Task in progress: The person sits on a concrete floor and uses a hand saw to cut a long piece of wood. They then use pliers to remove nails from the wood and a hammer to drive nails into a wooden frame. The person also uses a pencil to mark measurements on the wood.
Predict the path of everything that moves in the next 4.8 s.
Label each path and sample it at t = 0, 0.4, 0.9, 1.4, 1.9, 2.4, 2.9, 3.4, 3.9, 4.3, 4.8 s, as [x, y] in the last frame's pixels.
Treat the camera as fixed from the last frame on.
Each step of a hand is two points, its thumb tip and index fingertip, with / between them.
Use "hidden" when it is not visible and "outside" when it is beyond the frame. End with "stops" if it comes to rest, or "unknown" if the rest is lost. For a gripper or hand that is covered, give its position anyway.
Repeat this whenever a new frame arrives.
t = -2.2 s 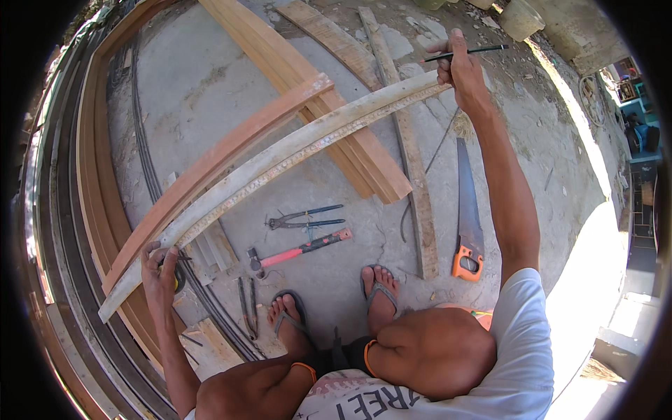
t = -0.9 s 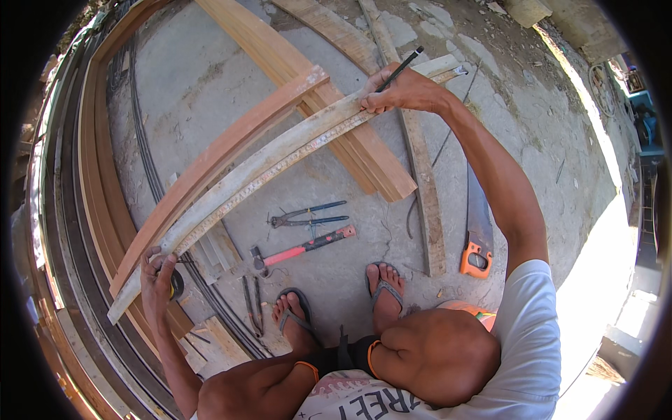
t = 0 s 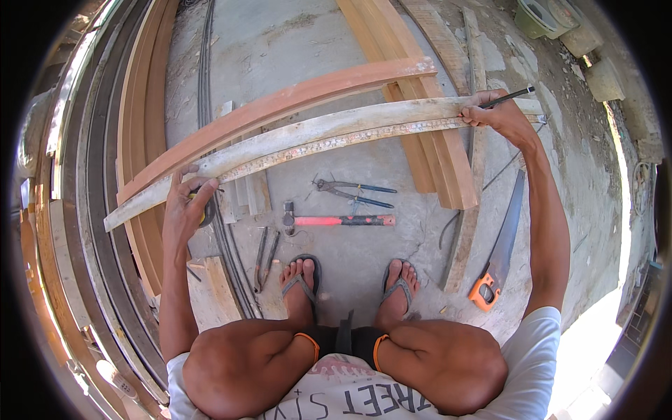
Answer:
long whitish wooden plank: [315, 132] [292, 137] [266, 146] [264, 148] [297, 136] [350, 123] [341, 125] [345, 125] [350, 124] [350, 124] [314, 133]
yellow and black tape measure: [204, 207] [206, 208] [201, 207] [201, 208] [204, 207] [192, 197] [190, 197] [192, 200] [191, 198] [192, 196] [198, 192]
black pencil: [504, 99] [442, 99] [327, 113] [321, 114] [363, 146] [415, 136] [413, 125] [508, 76] [499, 82] stops
left hand: [214, 183]/[211, 185] [219, 184]/[214, 183] [223, 183]/[219, 180] [225, 183]/[221, 180] [217, 182]/[216, 185] [202, 163]/[200, 168] [199, 165]/[194, 175] [198, 167]/[195, 178] [199, 166]/[194, 178] [198, 166]/[192, 177] [209, 163]/[201, 172]
right hand: [464, 112]/[465, 115] [393, 114]/[400, 115] [304, 137]/[312, 136] [304, 141]/[314, 138] [325, 140]/[331, 122] [393, 127]/[393, 105] [386, 115]/[392, 87] [464, 81]/[462, 88] [456, 97]/[455, 100] [453, 96]/[453, 101] [463, 88]/[462, 92]

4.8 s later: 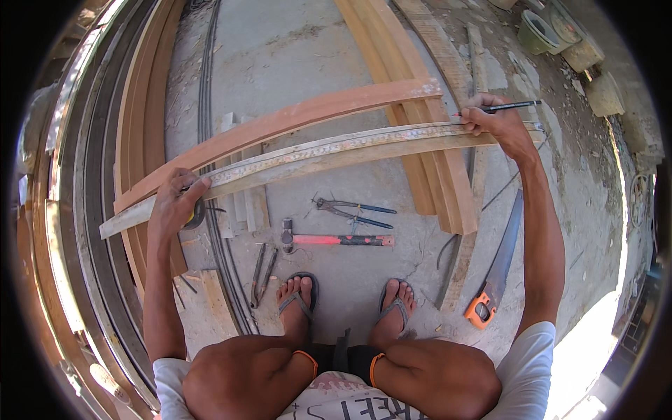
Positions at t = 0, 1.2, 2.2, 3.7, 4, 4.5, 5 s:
long whitish wooden plank: [313, 155] [261, 172] [312, 144] [312, 144] [354, 144] [341, 100] [344, 103]
yellow and black tape measure: [194, 211] [205, 203] [235, 303] [248, 288] [248, 288] [248, 288] hidden
black pencil: [504, 107] [329, 115] [400, 280] [359, 274] stops
hand saw with orange handle: [504, 257] [504, 257] [504, 257] [497, 262] [493, 261] [510, 259] [579, 190]
left hand: [205, 181]/[198, 189] [213, 180]/[206, 182] [270, 292]/[268, 284] [324, 213]/[335, 168] [387, 169]/[399, 119] [388, 114]/[386, 66] [392, 112]/[392, 74]
right hand: [465, 110]/[463, 114] [299, 144]/[310, 146] [394, 268]/[397, 260] [461, 316]/[477, 307] [456, 320]/[471, 304] [489, 301]/[492, 300] [575, 267]/[564, 263]

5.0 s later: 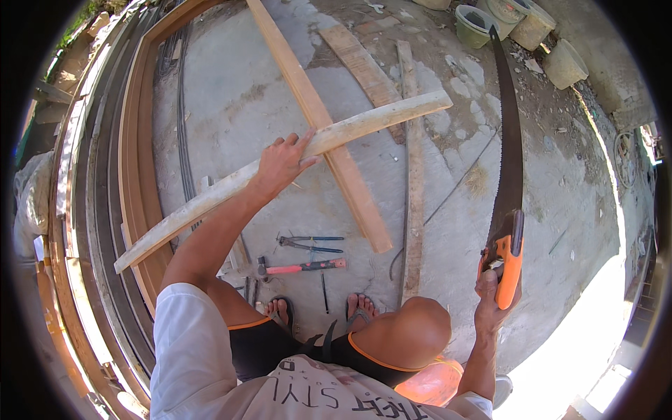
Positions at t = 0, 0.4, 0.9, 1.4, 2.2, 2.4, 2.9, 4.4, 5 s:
hand saw with orange handle: [509, 189] [371, 162] [379, 149] [375, 149] [352, 134] [373, 177] [369, 169] [354, 151] [340, 108]
left hand: [317, 162]/[312, 129] [334, 122]/[312, 117] [341, 125]/[323, 136] [340, 125]/[323, 136] [342, 125]/[324, 135] stops
right hand: [492, 271]/[489, 266] [415, 262]/[416, 251] [412, 262]/[416, 250] [411, 268]/[414, 256] [404, 247]/[405, 250] [425, 287]/[424, 289] [424, 281]/[422, 281] [418, 265]/[418, 268] [406, 237]/[405, 241]

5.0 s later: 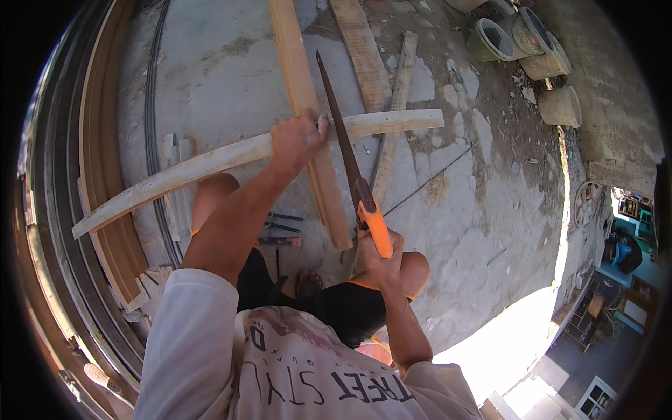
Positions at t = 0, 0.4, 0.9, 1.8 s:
hand saw with orange handle: [352, 166] [359, 199] [359, 191] [378, 231]
right hand: [367, 248]/[365, 250] [372, 276]/[369, 272] [371, 271]/[373, 273] [396, 305]/[391, 300]

